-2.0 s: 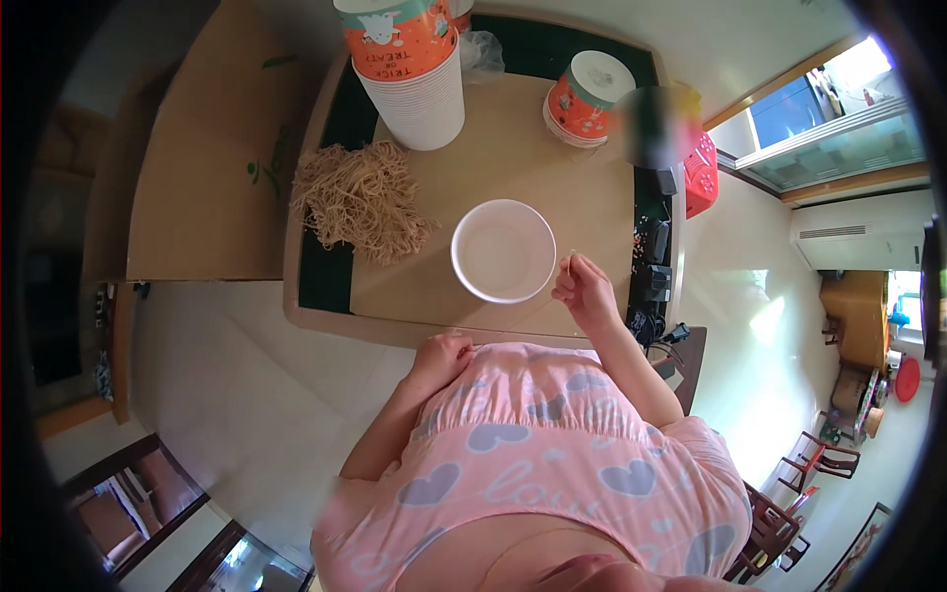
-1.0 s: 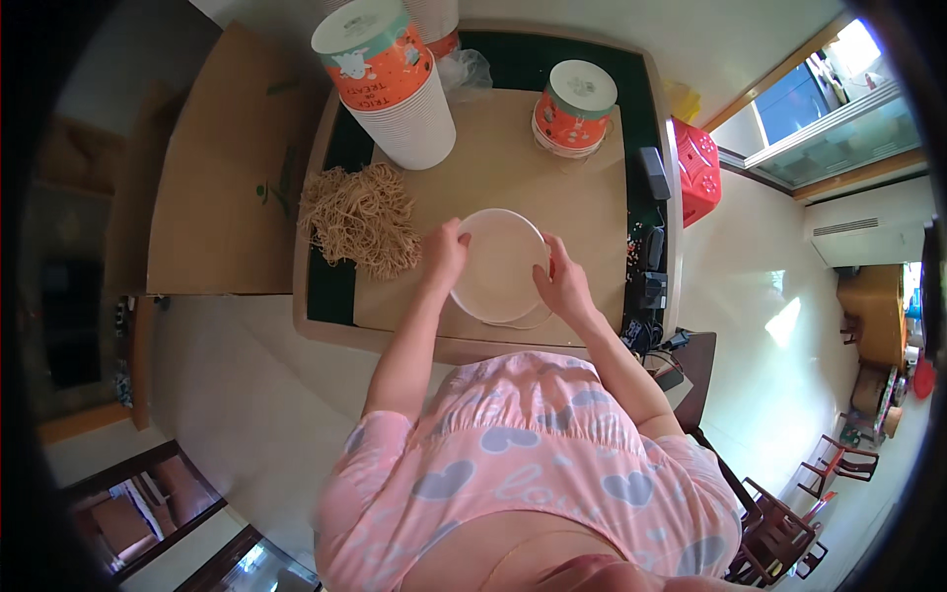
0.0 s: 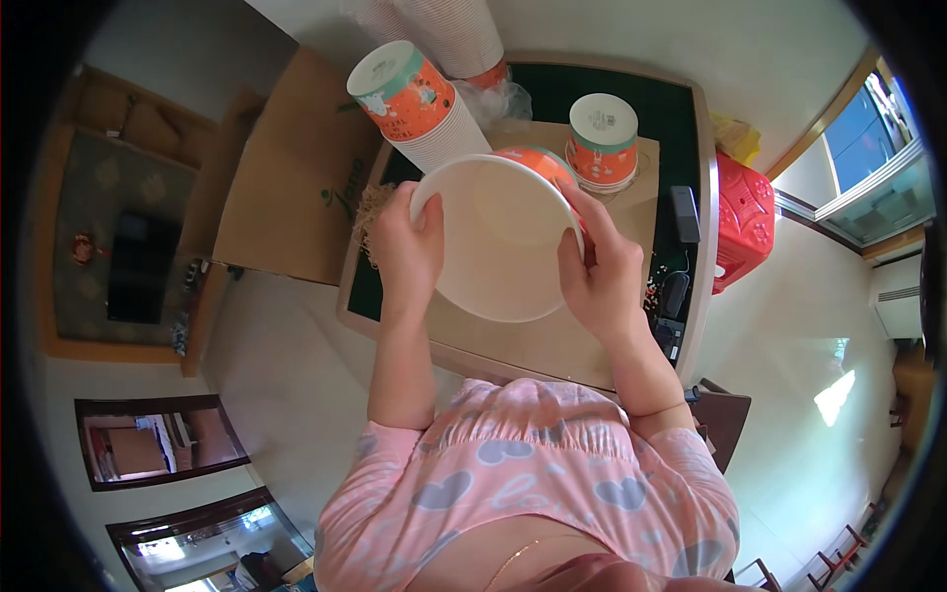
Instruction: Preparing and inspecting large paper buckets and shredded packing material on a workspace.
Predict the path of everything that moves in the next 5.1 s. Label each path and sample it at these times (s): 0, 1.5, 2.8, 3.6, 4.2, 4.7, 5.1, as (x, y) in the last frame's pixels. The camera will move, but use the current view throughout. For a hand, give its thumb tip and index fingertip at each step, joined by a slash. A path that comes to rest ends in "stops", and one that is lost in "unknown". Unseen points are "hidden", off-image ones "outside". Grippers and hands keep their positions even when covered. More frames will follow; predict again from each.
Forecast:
orange Halloween paper bucket: (497, 232) (500, 221) (505, 174) (529, 142) (537, 138) (483, 153) (418, 188)
single piece of tan twine: hidden hidden hidden hidden (556, 269) (507, 234) (460, 202)
left hand: (436, 195)/(430, 194) (432, 203)/(426, 193) (475, 231)/(449, 207) (507, 266)/(510, 242) (489, 280)/(444, 204) (411, 229)/(409, 205) (384, 206)/(373, 163)
right hand: (570, 239)/(562, 186) (571, 239)/(558, 189) (594, 251)/(620, 230) (626, 200)/(641, 168) (606, 169)/(621, 142) (557, 133)/(559, 107) (464, 168)/(430, 141)

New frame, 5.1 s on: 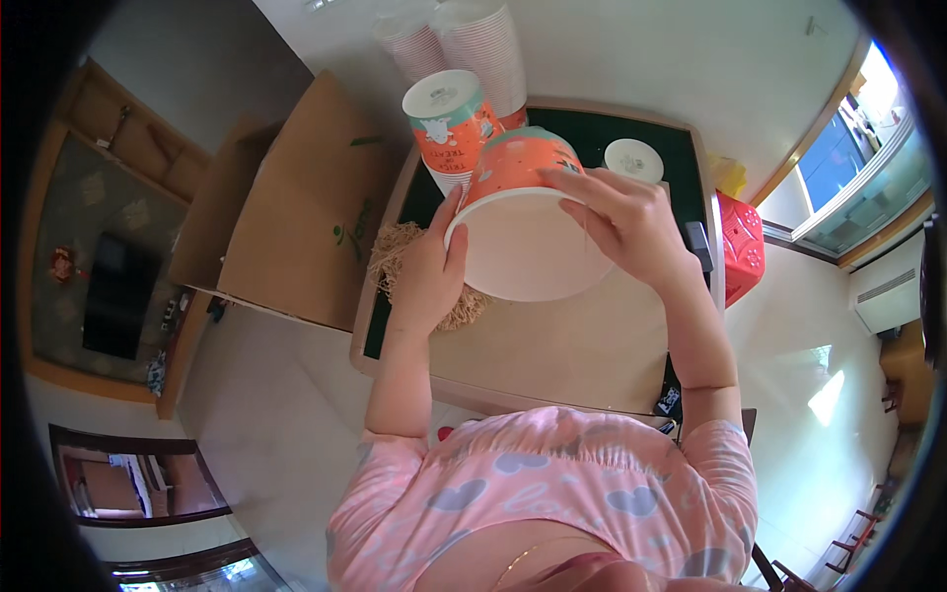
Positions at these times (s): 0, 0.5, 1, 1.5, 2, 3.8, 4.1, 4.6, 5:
orange Halloween paper bucket: (528, 216) (484, 174) (473, 177) (425, 180) (443, 182) (488, 319) (462, 326) (470, 320) (493, 331)
single piece of tan twine: (586, 231) hidden hidden hidden (567, 319) (572, 363) (670, 354) (667, 342) (655, 337)
left hand: (474, 235)/(456, 190) (440, 242)/(404, 184) (422, 248)/(390, 201) (395, 245)/(398, 217) (415, 247)/(412, 217) (438, 299)/(443, 279) (424, 310)/(426, 285) (424, 302)/(427, 286) (439, 299)/(444, 305)
right hand: (586, 200)/(564, 169) (531, 293)/(518, 232) (499, 282)/(493, 214) (572, 341)/(556, 333) (578, 321)/(565, 311) (610, 344)/(598, 342) (698, 323)/(691, 315) (711, 310)/(712, 292) (666, 325)/(668, 311)

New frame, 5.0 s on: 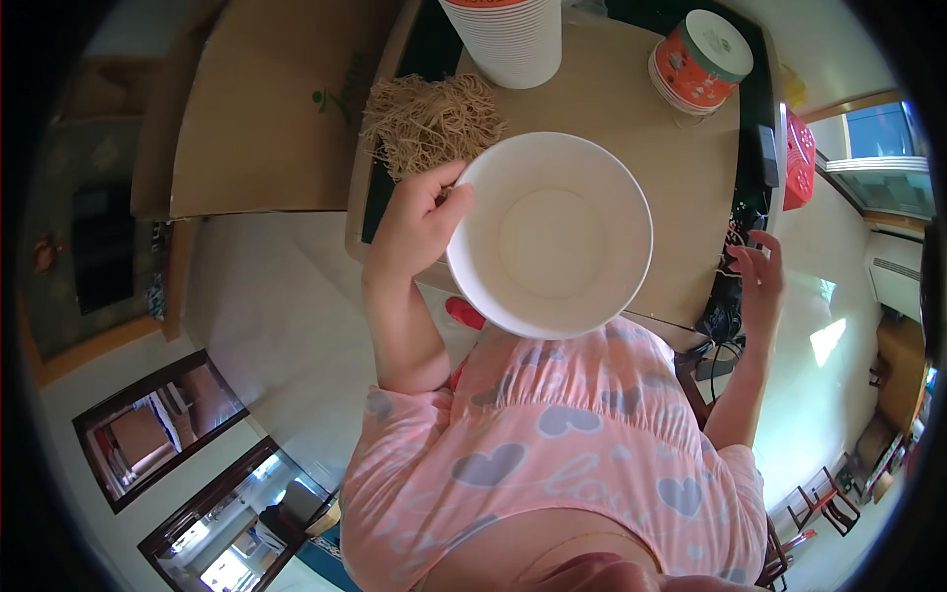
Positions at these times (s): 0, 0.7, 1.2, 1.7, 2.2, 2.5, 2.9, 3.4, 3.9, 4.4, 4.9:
orange Halloween paper bucket: (549, 235) (592, 199) (538, 174) (550, 143) (567, 143) (572, 152) (562, 160) (569, 149) (570, 149) (566, 150) (576, 145)
single piece of tan twine: (729, 260) hidden hidden (625, 253) (625, 258) (625, 261) (620, 264) (609, 263) (614, 259) (618, 256) (607, 260)
left hand: (470, 186)/(477, 193) (530, 184)/(541, 167) (462, 191)/(441, 137) (474, 212)/(441, 145) (487, 215)/(462, 150) (490, 216)/(471, 150) (468, 215)/(443, 148) (481, 222)/(457, 156) (484, 223)/(460, 157) (484, 221)/(461, 156) (496, 219)/(468, 155)
right hand: (744, 251)/(750, 235) (670, 243)/(669, 228) (615, 195)/(618, 152) (533, 292)/(516, 224) (543, 293)/(527, 222) (536, 285)/(523, 212) (573, 314)/(552, 254) (565, 297)/(540, 242) unknown

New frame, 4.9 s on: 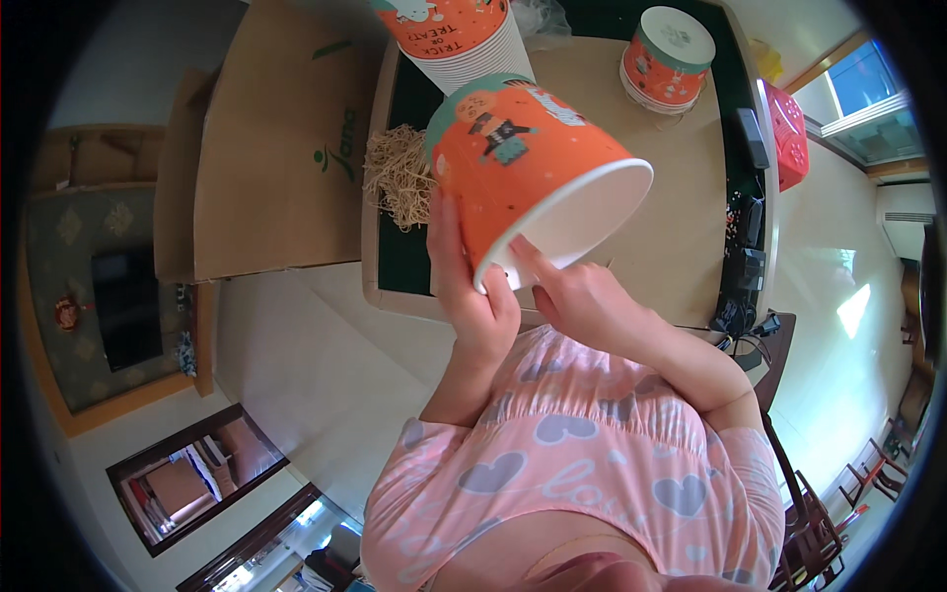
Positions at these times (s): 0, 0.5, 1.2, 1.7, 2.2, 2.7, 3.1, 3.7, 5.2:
orange Halloween paper bucket: (533, 176) (567, 193) (588, 197) (575, 185) (567, 199) (569, 200) (564, 221) (570, 222) (588, 217)
single piece of tan twine: (597, 275) (591, 280) (617, 293) (622, 299) (622, 297) (624, 299) (625, 298) (619, 299) (621, 263)
left hand: (480, 254)/(444, 201) (511, 231)/(497, 185) (564, 258)/(541, 226) (590, 229)/(591, 226) (580, 232)/(584, 210) (586, 236)/(594, 209) (604, 238)/(611, 220) (609, 235)/(610, 238) (617, 251)/(626, 247)
right hand: (545, 300)/(524, 236) (597, 326)/(568, 278) (630, 272)/(632, 274) (627, 245)/(624, 245) (608, 222)/(607, 226) (613, 224)/(611, 225) (624, 236)/(622, 237) (630, 268)/(631, 268) (631, 228)/(630, 224)

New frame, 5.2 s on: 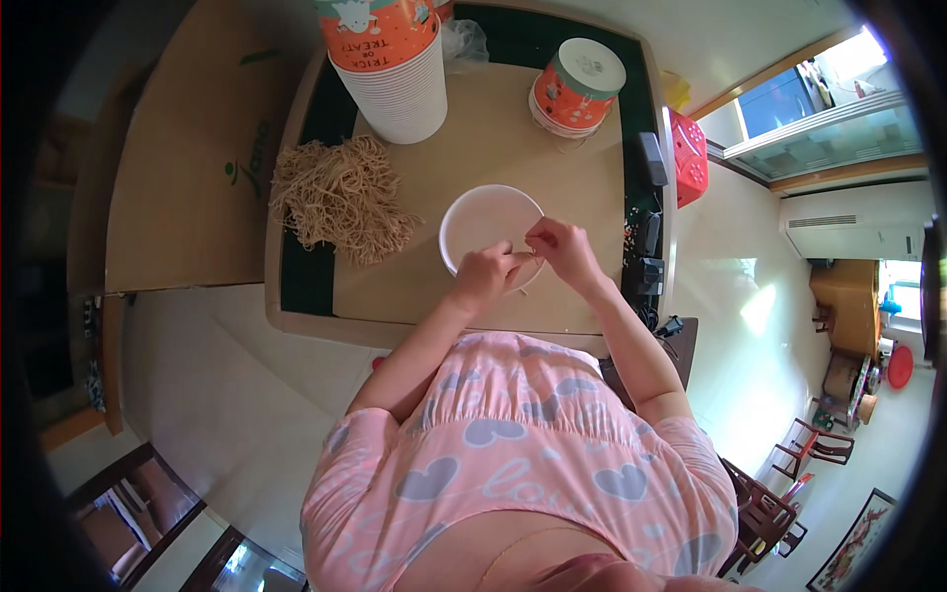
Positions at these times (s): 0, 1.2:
left hand: (518, 264)/(527, 260) (511, 241)/(517, 241)

